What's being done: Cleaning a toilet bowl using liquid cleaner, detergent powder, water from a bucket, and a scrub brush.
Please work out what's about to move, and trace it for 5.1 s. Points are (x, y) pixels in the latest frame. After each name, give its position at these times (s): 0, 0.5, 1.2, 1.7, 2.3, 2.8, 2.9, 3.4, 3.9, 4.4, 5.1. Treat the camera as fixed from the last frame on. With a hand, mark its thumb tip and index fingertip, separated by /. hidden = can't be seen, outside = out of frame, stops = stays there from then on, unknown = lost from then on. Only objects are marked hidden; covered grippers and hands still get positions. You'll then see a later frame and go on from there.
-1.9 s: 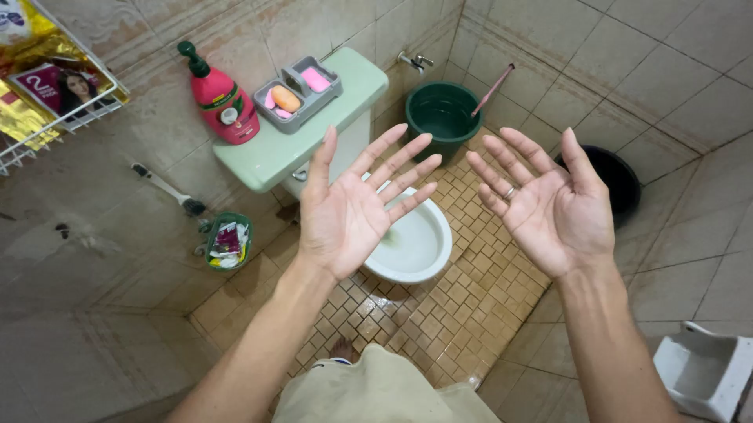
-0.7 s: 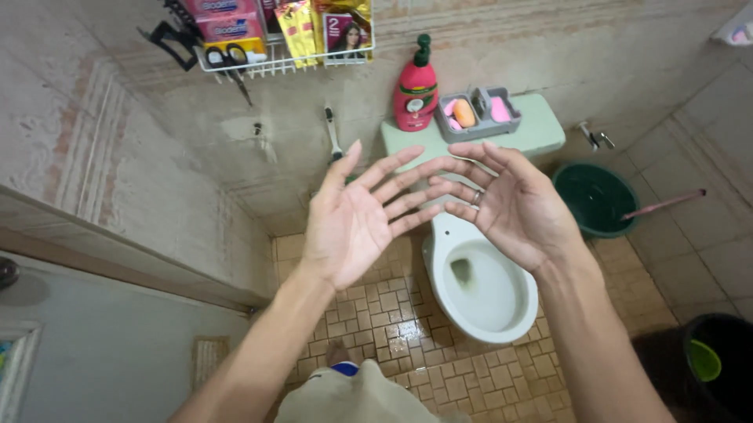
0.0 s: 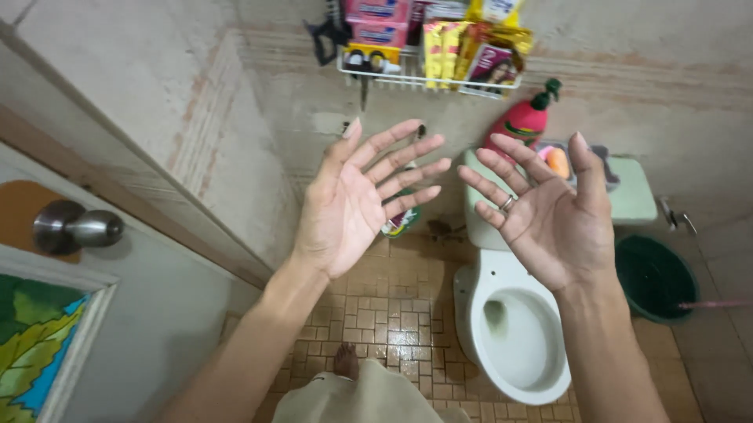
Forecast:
orange and purple toilet cleaner bottle: hidden hidden hidden hidden hidden hidden hidden hidden outside outside (581, 24)
left hand: (348, 128)/(418, 124) (262, 77)/(343, 76) (228, 19)/(316, 15) outside outside outside outside outside outside outside (560, 39)/(563, 46)
right hand: (583, 139)/(497, 140) (475, 65)/(415, 79) (424, 23)/(381, 34) outside unknown

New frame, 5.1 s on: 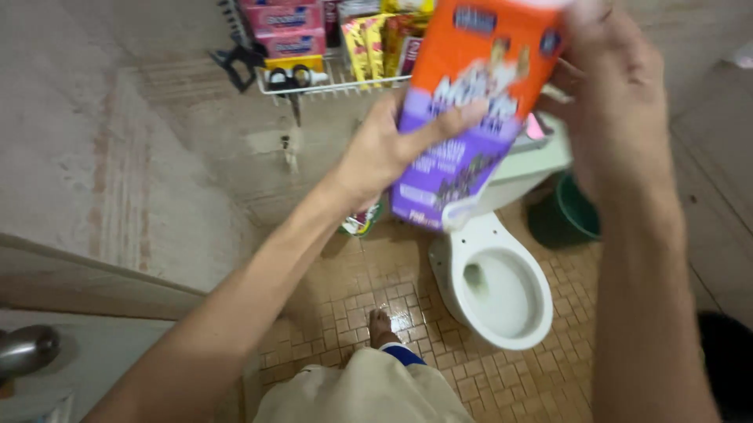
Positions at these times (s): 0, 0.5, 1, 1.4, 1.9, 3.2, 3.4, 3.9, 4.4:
orange and purple toilet cleaner bottle: (473, 103) (554, 267) (630, 321) (702, 326) (741, 329) (739, 367) (744, 377) (640, 359) (561, 326)
yellow bottle cap: hidden (666, 170) outside outside hidden (679, 350) (609, 345) (557, 358) (513, 353)
left hand: (462, 123)/(466, 106) (549, 281)/(551, 271) (630, 328)/(625, 323) (706, 333)/(702, 333) (752, 335)/(751, 342) (714, 383)/(703, 340) (634, 343)/(630, 345) (576, 359)/(572, 357) (529, 349)/(529, 355)
right hand: (564, 20)/(553, 15) (688, 147)/(668, 171) outside/(752, 241) outside (746, 333)/(722, 317) (743, 349)/(747, 334) outside/(724, 334) (637, 343)/(628, 331) (560, 312)/(552, 306)

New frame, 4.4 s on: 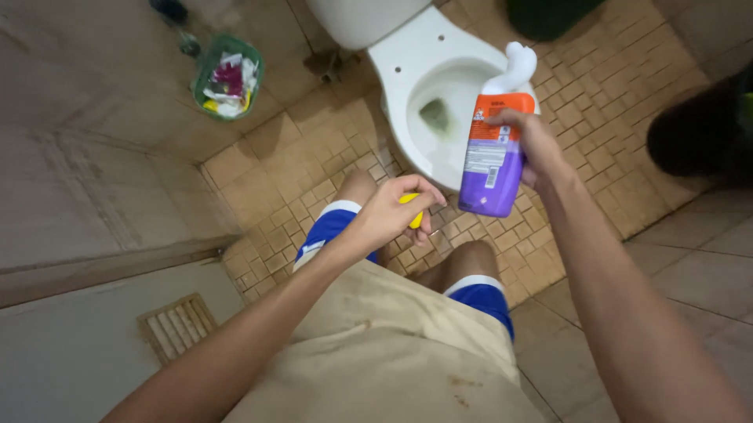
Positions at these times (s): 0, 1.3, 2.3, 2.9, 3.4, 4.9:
orange and purple toilet cleaner bottle: (497, 141) (491, 115) (490, 211) (444, 190) (455, 136) outside
yellow bottle cap: (412, 209) (387, 165) (409, 211) (391, 207) (403, 178) (589, 130)
left hand: (434, 196)/(439, 204) (401, 155)/(403, 163) (426, 205)/(427, 213) (406, 199)/(409, 207) (417, 169)/(419, 177) (624, 89)/(604, 97)
right hand: (491, 119)/(483, 112) (481, 99)/(483, 96) (483, 193)/(477, 191) (431, 173)/(428, 176) (446, 120)/(442, 119) outside

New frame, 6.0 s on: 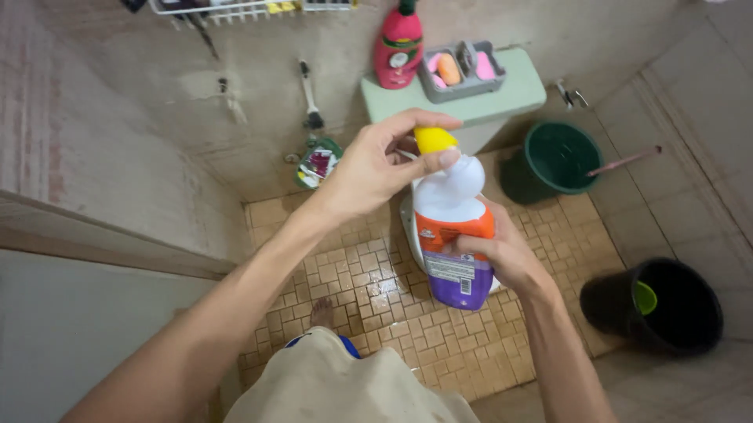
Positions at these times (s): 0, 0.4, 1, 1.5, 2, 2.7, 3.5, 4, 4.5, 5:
orange and purple toilet cleaner bottle: (454, 235) (397, 185) (349, 124) (330, 136) (310, 150) (298, 145) (333, 105) (328, 30) outside outside
yellow bottle cap: (434, 141) (365, 80) outside outside outside outside outside outside outside hidden
left hand: (451, 159)/(454, 123) (411, 135)/(366, 44) (349, 69)/outside (317, 41)/outside (296, 58)/outside (281, 53)/outside (323, 38)/outside (329, 17)/outside (305, 51)/(283, 33) (300, 42)/(302, 40)
right hand: (456, 247)/(443, 209) (389, 195)/(398, 152) (380, 81)/(378, 44) outside outside outside (334, 11)/outside (315, 50)/(313, 9) outside outside

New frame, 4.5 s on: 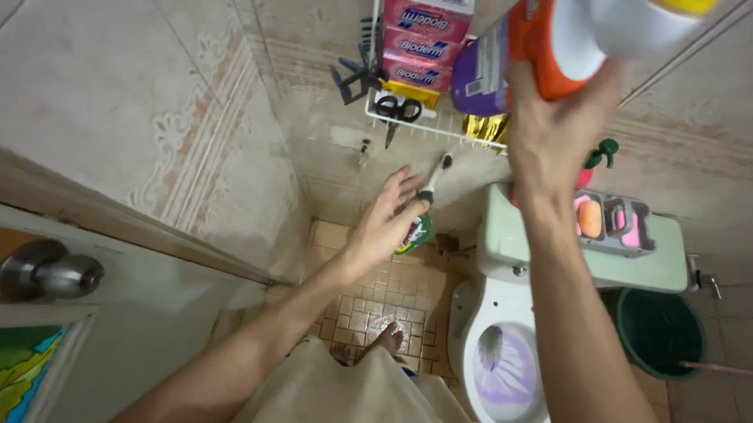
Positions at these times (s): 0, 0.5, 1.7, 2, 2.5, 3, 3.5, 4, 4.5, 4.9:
orange and purple toilet cleaner bottle: (547, 47) (528, 57) (451, 67) (440, 62) stops
yellow bottle cap: (688, 5) hidden hidden hidden hidden hidden hidden outside hidden hidden
yellow Surf detergent sachet: (542, 79) (542, 79) (542, 79) (542, 79) (542, 79) (542, 79) (558, 28) (536, 34) (547, 23) (556, 45)
left hand: (423, 202)/(409, 165) (420, 176)/(422, 164) (417, 186)/(434, 173) (463, 223)/(479, 227) (541, 298)/(560, 299) (527, 205)/(542, 199) (469, 187)/(487, 185) (452, 180)/(469, 185) (454, 196)/(469, 205) (473, 219)/(478, 236)
right hand: (521, 70)/(582, 20) (519, 56)/(581, 6) (417, 101)/(478, 62) (446, 147)/(493, 106) (591, 254)/(587, 238) (596, 192)/(592, 176) (540, 42)/(573, 46) (551, 43)/(572, 41) (530, 23)/(558, 16) (601, 28)/(616, 18)

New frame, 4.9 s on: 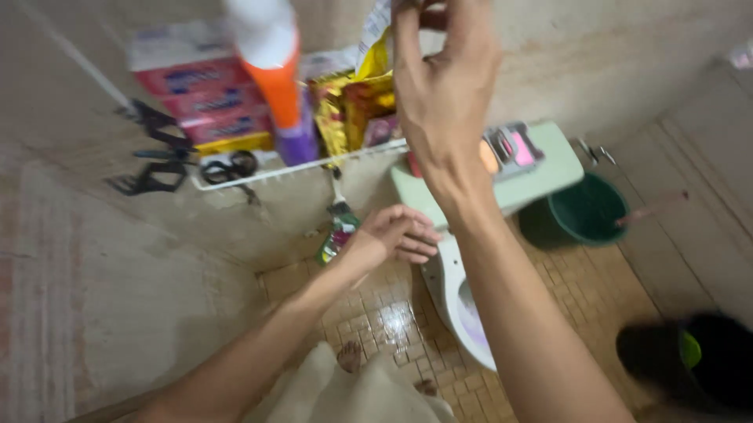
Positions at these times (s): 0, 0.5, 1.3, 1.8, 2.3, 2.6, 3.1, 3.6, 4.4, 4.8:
yellow Surf detergent sachet: (379, 35) (725, 225) outside outside outside outside outside outside outside outside
left hand: (412, 213)/(426, 225) (620, 239)/(632, 253) outside outside outside outside outside outside outside outside
right hand: (404, 4)/outside outside outside outside outside outside outside outside outside outside

